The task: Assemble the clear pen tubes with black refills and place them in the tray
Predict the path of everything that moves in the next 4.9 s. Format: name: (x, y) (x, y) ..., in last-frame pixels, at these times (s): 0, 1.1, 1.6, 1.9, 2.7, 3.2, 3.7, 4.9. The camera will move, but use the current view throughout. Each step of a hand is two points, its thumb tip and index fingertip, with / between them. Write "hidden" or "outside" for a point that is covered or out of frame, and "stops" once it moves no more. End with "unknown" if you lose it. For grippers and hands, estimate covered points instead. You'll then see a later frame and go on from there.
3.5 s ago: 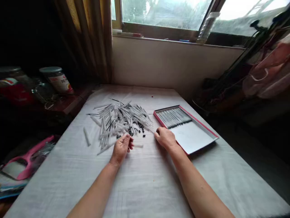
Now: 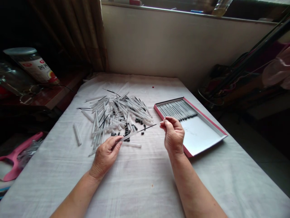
black ink refill: (149, 127) (131, 136) hidden hidden hidden hidden hidden hidden
right hand: (166, 120)/(166, 118) (139, 136)/(137, 130) (148, 131)/(146, 126) (145, 134)/(143, 130) (146, 129)/(147, 130) (141, 134)/(141, 133) (142, 137)/(140, 137) (142, 138)/(141, 136)

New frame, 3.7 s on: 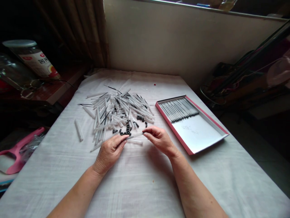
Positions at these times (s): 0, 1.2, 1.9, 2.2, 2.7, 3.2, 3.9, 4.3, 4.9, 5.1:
clear pen tube: (134, 136) (134, 137) (133, 134) (134, 134) (134, 134) (134, 135) (133, 135) (134, 131) (139, 128) (141, 128)
left hand: (125, 142)/(129, 137) (125, 142)/(128, 137) (123, 139)/(124, 137) (123, 139)/(124, 137) (123, 139)/(124, 137) (123, 139)/(124, 137) (124, 140)/(124, 138) (115, 135)/(116, 132) (115, 129)/(116, 128) (116, 129)/(118, 127)
right hand: (144, 134)/(142, 133) (144, 134)/(142, 133) (147, 132)/(145, 130) (147, 129)/(147, 134) (147, 129)/(147, 134) (146, 130)/(147, 133) (145, 134)/(145, 131) (146, 132)/(147, 132) (150, 130)/(148, 128) (152, 131)/(149, 128)

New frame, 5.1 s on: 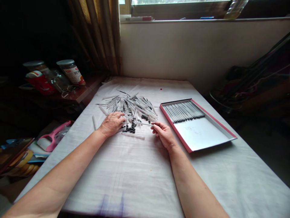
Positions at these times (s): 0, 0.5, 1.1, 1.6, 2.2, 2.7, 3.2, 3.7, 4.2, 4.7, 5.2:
clear pen tube: (143, 124) (146, 126) (149, 125) (145, 130) (144, 132) (143, 131) (142, 133) (141, 134) (140, 133) (176, 110) (167, 111)
clear pen cap: hidden hidden (131, 119) (132, 129) (134, 133) (134, 131) (134, 132) (135, 133) (133, 132) hidden hidden
left hand: (123, 124)/(125, 123) (128, 128)/(131, 126) (131, 123)/(132, 122) (132, 130)/(132, 130) (133, 132)/(135, 133) (132, 129)/(133, 131) (134, 131)/(134, 132) (135, 133)/(136, 134) (134, 130)/(135, 130) (132, 128)/(133, 128) (132, 128)/(133, 128)
right hand: (152, 126)/(151, 124) (156, 128)/(155, 127) (158, 127)/(156, 127) (155, 129)/(153, 130) (154, 132)/(151, 131) (152, 133)/(150, 132) (150, 136)/(147, 134) (149, 138)/(145, 136) (148, 136)/(144, 136) (178, 111)/(177, 112) (169, 114)/(168, 114)

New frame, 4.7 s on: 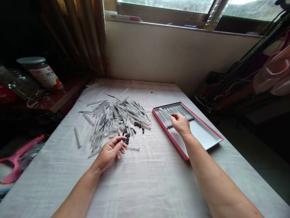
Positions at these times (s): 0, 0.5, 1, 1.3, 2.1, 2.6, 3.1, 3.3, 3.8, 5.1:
clear pen tube: (169, 115) (160, 116) (160, 118) (160, 118) (160, 118) hidden hidden hidden hidden hidden
clear pen tube: hidden hidden (143, 122) (144, 126) (126, 137) (127, 138) (129, 137) (128, 138) (129, 138) (125, 137)
black ink refill: hidden hidden hidden hidden hidden hidden hidden hidden (136, 117) (148, 125)
right hand: (171, 117)/(170, 117) (162, 119)/(161, 120) (150, 125)/(150, 125) (150, 129)/(150, 129) (143, 127)/(141, 128) (139, 124)/(141, 124) (143, 123)/(143, 123) (142, 123)/(142, 122) (139, 120)/(139, 120) (162, 113)/(162, 115)

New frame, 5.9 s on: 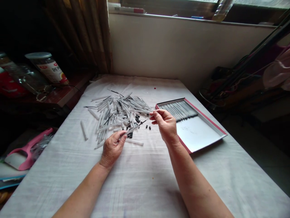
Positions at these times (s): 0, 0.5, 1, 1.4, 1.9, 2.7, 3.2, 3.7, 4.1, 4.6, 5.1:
clear pen tube: (131, 130) (130, 130) (133, 132) (136, 134) (137, 136) (139, 139) stops
black ink refill: (145, 121) (132, 128) hidden hidden hidden hidden hidden hidden hidden hidden hidden
small black pen end plug: (150, 128) (150, 128) (150, 127) (150, 129) (147, 134) (148, 139) (148, 138) (149, 139) (148, 138) (153, 136) (151, 137)
left hand: (125, 136)/(126, 132) (127, 137)/(128, 135) (128, 138)/(129, 135) (129, 140)/(131, 136) (130, 141)/(132, 137) (132, 143)/(134, 140) (132, 142)/(134, 139) (132, 143)/(135, 140) (132, 142)/(134, 140) (129, 138)/(128, 142) (129, 138)/(128, 142)
right hand: (154, 112)/(153, 113) (135, 128)/(133, 120) (151, 127)/(150, 125) (150, 131)/(148, 128) (147, 135)/(145, 132) (148, 136)/(149, 144) (148, 137)/(146, 142) (149, 136)/(150, 147) (148, 137)/(148, 142) (154, 132)/(155, 142) (152, 134)/(152, 136)

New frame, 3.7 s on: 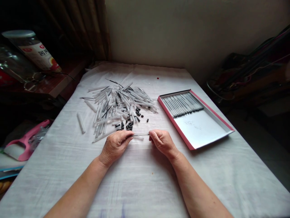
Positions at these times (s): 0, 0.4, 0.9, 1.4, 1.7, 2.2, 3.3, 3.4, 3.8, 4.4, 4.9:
clear pen tube: (140, 134) (139, 134) (140, 132) (139, 132) (139, 132) (140, 133) (142, 128) (143, 127) (145, 128) (141, 132) (141, 134)
clear pen cap: hidden hidden hidden hidden hidden hidden hidden hidden (121, 123) (128, 132) (128, 134)
left hand: (131, 138)/(134, 134) (131, 137)/(134, 134) (127, 133)/(127, 137) (128, 133)/(127, 136) (127, 133)/(127, 136) (127, 133)/(127, 135) (113, 124)/(116, 123) (115, 125)/(116, 124) (121, 127)/(120, 124) (128, 136)/(128, 131) (129, 137)/(128, 133)
right hand: (150, 131)/(150, 142) (149, 132)/(149, 138) (155, 127)/(156, 138) (153, 129)/(153, 131) (153, 129)/(153, 133) (153, 130)/(154, 139) (151, 132)/(148, 130) (152, 131)/(149, 130) (155, 131)/(150, 129) (153, 134)/(149, 132) (153, 134)/(148, 133)

